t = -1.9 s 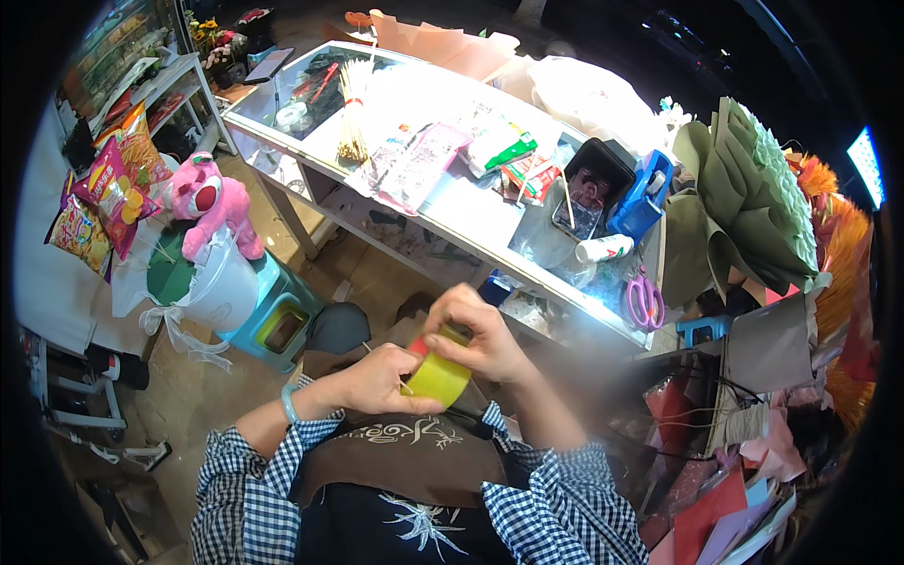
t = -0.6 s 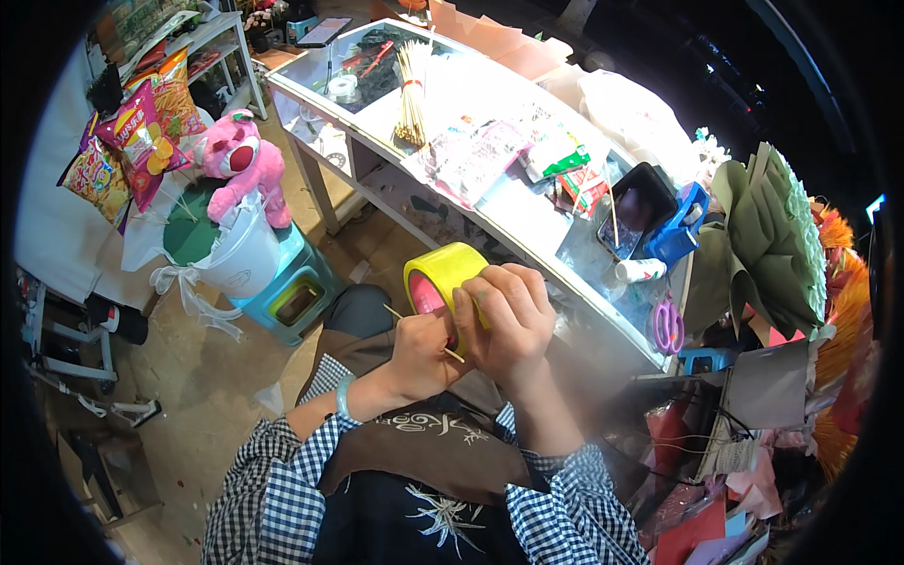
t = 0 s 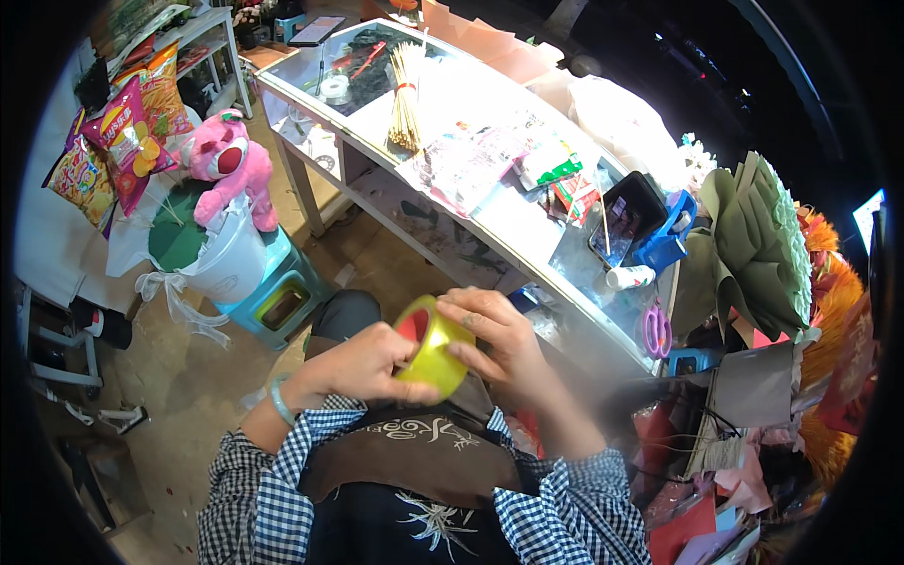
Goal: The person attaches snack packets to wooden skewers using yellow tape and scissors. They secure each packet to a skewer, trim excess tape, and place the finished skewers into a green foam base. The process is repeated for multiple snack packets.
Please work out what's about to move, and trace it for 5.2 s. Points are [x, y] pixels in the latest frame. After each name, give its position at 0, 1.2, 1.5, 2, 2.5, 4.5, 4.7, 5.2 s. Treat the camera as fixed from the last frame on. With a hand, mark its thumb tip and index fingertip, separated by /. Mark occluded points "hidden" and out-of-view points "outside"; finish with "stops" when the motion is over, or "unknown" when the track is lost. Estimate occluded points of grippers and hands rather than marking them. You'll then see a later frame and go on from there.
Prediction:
yellow tape roll: [431, 349] [424, 405] [424, 405] [418, 410] [417, 410] [402, 394] [405, 389] [459, 387]
wooden skewer with taped tip: hidden hidden hidden hidden hidden [399, 325] [403, 314] [367, 328]
left hand: [433, 395]/[417, 375] [444, 373]/[429, 397] [444, 374]/[426, 397] [442, 381]/[414, 399] [436, 381]/[402, 397] [443, 341]/[397, 352] [443, 322]/[398, 346] [424, 334]/[425, 310]
right hand: [447, 352]/[440, 308] [469, 397]/[440, 378] [468, 395]/[439, 378] [465, 394]/[436, 378] [466, 398]/[435, 379] [463, 449]/[463, 439] [473, 466]/[474, 457] [479, 369]/[485, 363]

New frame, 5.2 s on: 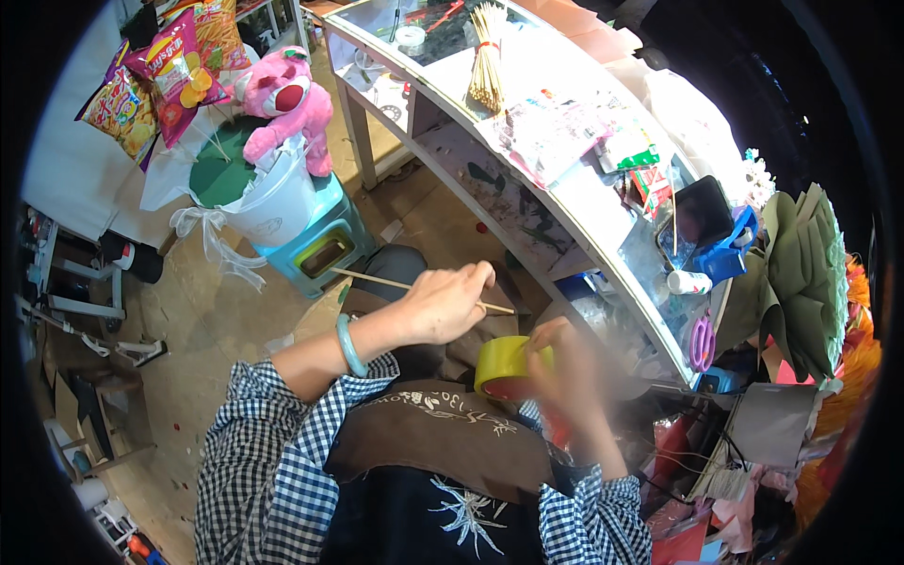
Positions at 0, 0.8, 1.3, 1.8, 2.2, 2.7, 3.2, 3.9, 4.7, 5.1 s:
yellow tape roll: [508, 367] [501, 331] [495, 341] [497, 357] [487, 342] [485, 351] [497, 318] [503, 309] [509, 295] [526, 261]
wooden skewer with taped tip: [420, 290] [420, 301] [409, 304] [412, 305] [408, 314] [408, 310] [401, 313] [450, 285] [451, 248] [449, 201]
left hand: [479, 305]/[483, 280] [482, 324]/[494, 292] [483, 327]/[495, 299] [504, 340]/[493, 334] [497, 336]/[484, 334] [489, 345]/[498, 330] [490, 321]/[484, 317] [481, 270]/[484, 277] [486, 237]/[480, 242] [491, 182]/[476, 194]
right hand: [533, 351]/[541, 346] [520, 333]/[527, 329] [514, 327]/[524, 326] [517, 326]/[524, 324] [506, 338]/[510, 328] [510, 334]/[504, 335] [524, 327]/[548, 295] [514, 300]/[512, 295] [519, 268]/[513, 254] [532, 254]/[545, 209]

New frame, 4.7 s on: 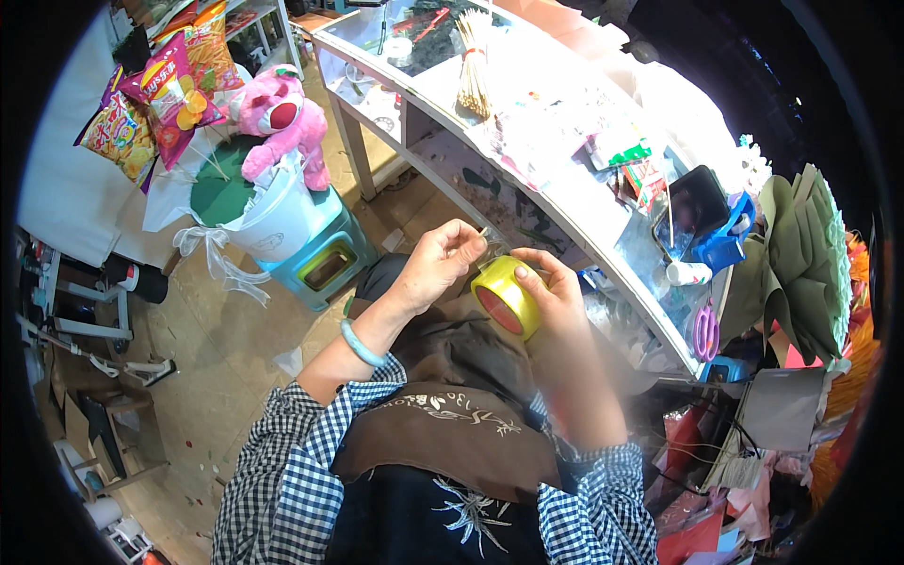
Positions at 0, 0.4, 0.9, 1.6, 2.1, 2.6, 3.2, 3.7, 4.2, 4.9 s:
yellow tape roll: [508, 297] [521, 262] [618, 255] [613, 197] stops
pink and white snack packet: [537, 138] [537, 138] [537, 138] [464, 200] [473, 189] [474, 201] [479, 159] [483, 176] [477, 178] [478, 189]
wooden skewer with taped tip: [449, 254] [443, 208] [429, 131] [448, 122] [469, 112] [404, 111] [386, 124] [417, 109] [436, 103] [439, 104]
left hand: [482, 242]/[477, 246] [483, 187]/[470, 199] [460, 100]/[455, 111] [503, 92]/[496, 111] [522, 88]/[516, 114] [451, 92]/[436, 96] [456, 96]/[449, 111] [484, 86]/[472, 106] [495, 109]/[481, 108] [489, 110]/[475, 112]
right hand: [517, 270]/[511, 257] [527, 255]/[538, 210] [608, 223]/[612, 194] [580, 213]/[590, 181] [496, 152]/[492, 120] [484, 155]/[474, 149] [511, 124]/[503, 115] [492, 108]/[496, 105] stops

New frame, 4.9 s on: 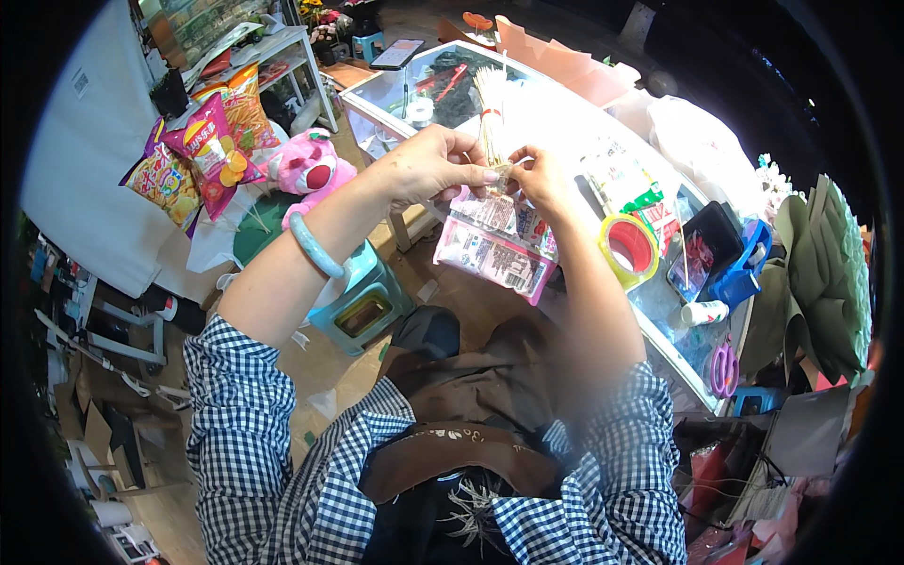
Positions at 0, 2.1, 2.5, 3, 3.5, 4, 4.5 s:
pink and white snack packet: [497, 246] [521, 280] [509, 283] [519, 260] stops
wooden skewer with taped tip: [452, 175] [479, 209] [464, 253] [372, 322] [389, 293] [392, 327] [397, 340]
left hand: [496, 178]/[484, 180] [536, 206]/[524, 206] [520, 229]/[508, 241] [421, 220]/[421, 226] [426, 235]/[427, 248] [435, 243]/[431, 248] [438, 248]/[448, 271]
right hand: [507, 171]/[509, 166] [667, 551]/[669, 527] [529, 300]/[502, 308] [517, 301]/[511, 286] stops

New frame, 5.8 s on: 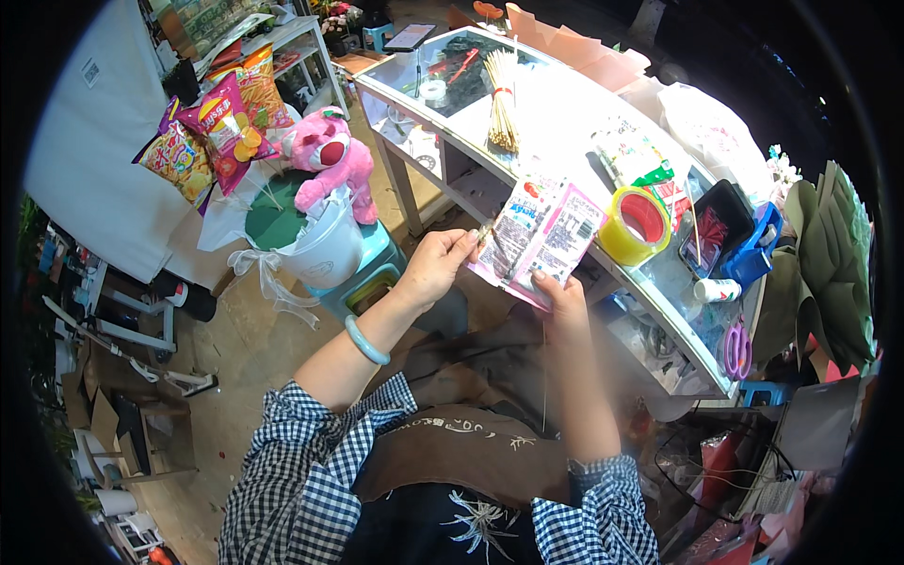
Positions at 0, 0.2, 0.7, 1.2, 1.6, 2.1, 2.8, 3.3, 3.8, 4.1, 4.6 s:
pink and white snack packet: [538, 237] [538, 238] [542, 231] [544, 237] [545, 230] [549, 218] [514, 154] [447, 111] [381, 101] [383, 102] [453, 121]
wooden skewer with taped tip: [428, 292] [428, 293] [430, 292] [427, 307] [444, 313] [443, 292] [467, 292] [435, 275] [452, 261] [472, 261] [462, 293]
plain wooden skewer: [544, 364] [544, 365] [547, 362] [547, 364] [546, 362] [549, 357] [583, 288] [512, 357] [521, 309] [520, 277] [518, 205]
left hand: [475, 233]/[476, 262] [471, 233]/[476, 247] [469, 241]/[466, 250] [476, 250]/[474, 274] [480, 244]/[504, 230] [500, 239]/[514, 241] [504, 188]/[522, 174] [434, 131]/[445, 117] [390, 123]/[395, 104] [398, 130]/[392, 108] [464, 165]/[457, 136]
right hand: [537, 272]/[533, 260] [535, 272]/[532, 259] [534, 273]/[531, 256] [540, 271]/[537, 260] [545, 269]/[538, 256] [549, 266]/[541, 247] [565, 211]/[557, 182] [615, 266]/[602, 260] [523, 335]/[523, 328] [623, 313]/[622, 306] [533, 237]/[533, 229]

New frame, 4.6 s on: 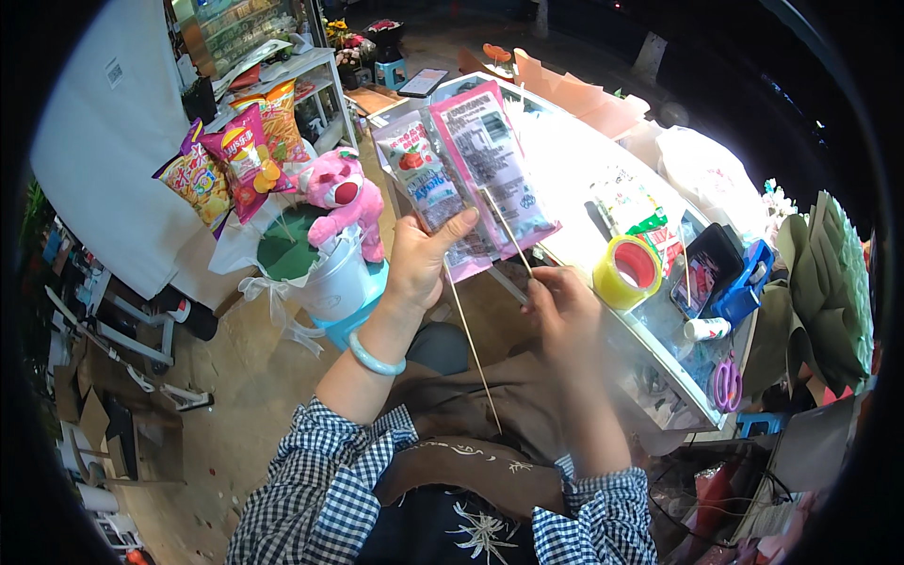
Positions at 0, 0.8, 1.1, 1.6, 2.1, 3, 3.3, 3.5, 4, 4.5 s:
pink and white snack packet: [465, 177] [474, 180] [432, 159] [455, 190] [461, 198] [498, 209] [523, 230] [504, 223] [488, 225] [485, 226]
wooden skewer with taped tip: [468, 333] [451, 325] [440, 316] [471, 336] [474, 336] [505, 358] [505, 361] [498, 363] stops
plain wooden skewer: [520, 254] [505, 287] [491, 288] [509, 294] [515, 291] [560, 305] [562, 322] [548, 308] [545, 310] [539, 306]
left hand: [474, 218]/[468, 191] [485, 218]/[477, 195] [436, 193]/[429, 177] [461, 220]/[448, 198] [477, 226]/[465, 212] [525, 245]/[520, 228] [541, 270]/[535, 242] [527, 260]/[520, 236] [492, 239]/[497, 227] [488, 238]/[493, 227]
right hand: [533, 284]/[533, 277] [501, 285]/[498, 281] [657, 288]/[656, 279] [761, 278]/[752, 280] [750, 325]/[748, 333] [544, 245]/[594, 246] [606, 276]/[599, 273] [764, 282]/[763, 276] [761, 286]/[756, 287] [739, 315]/[741, 316]

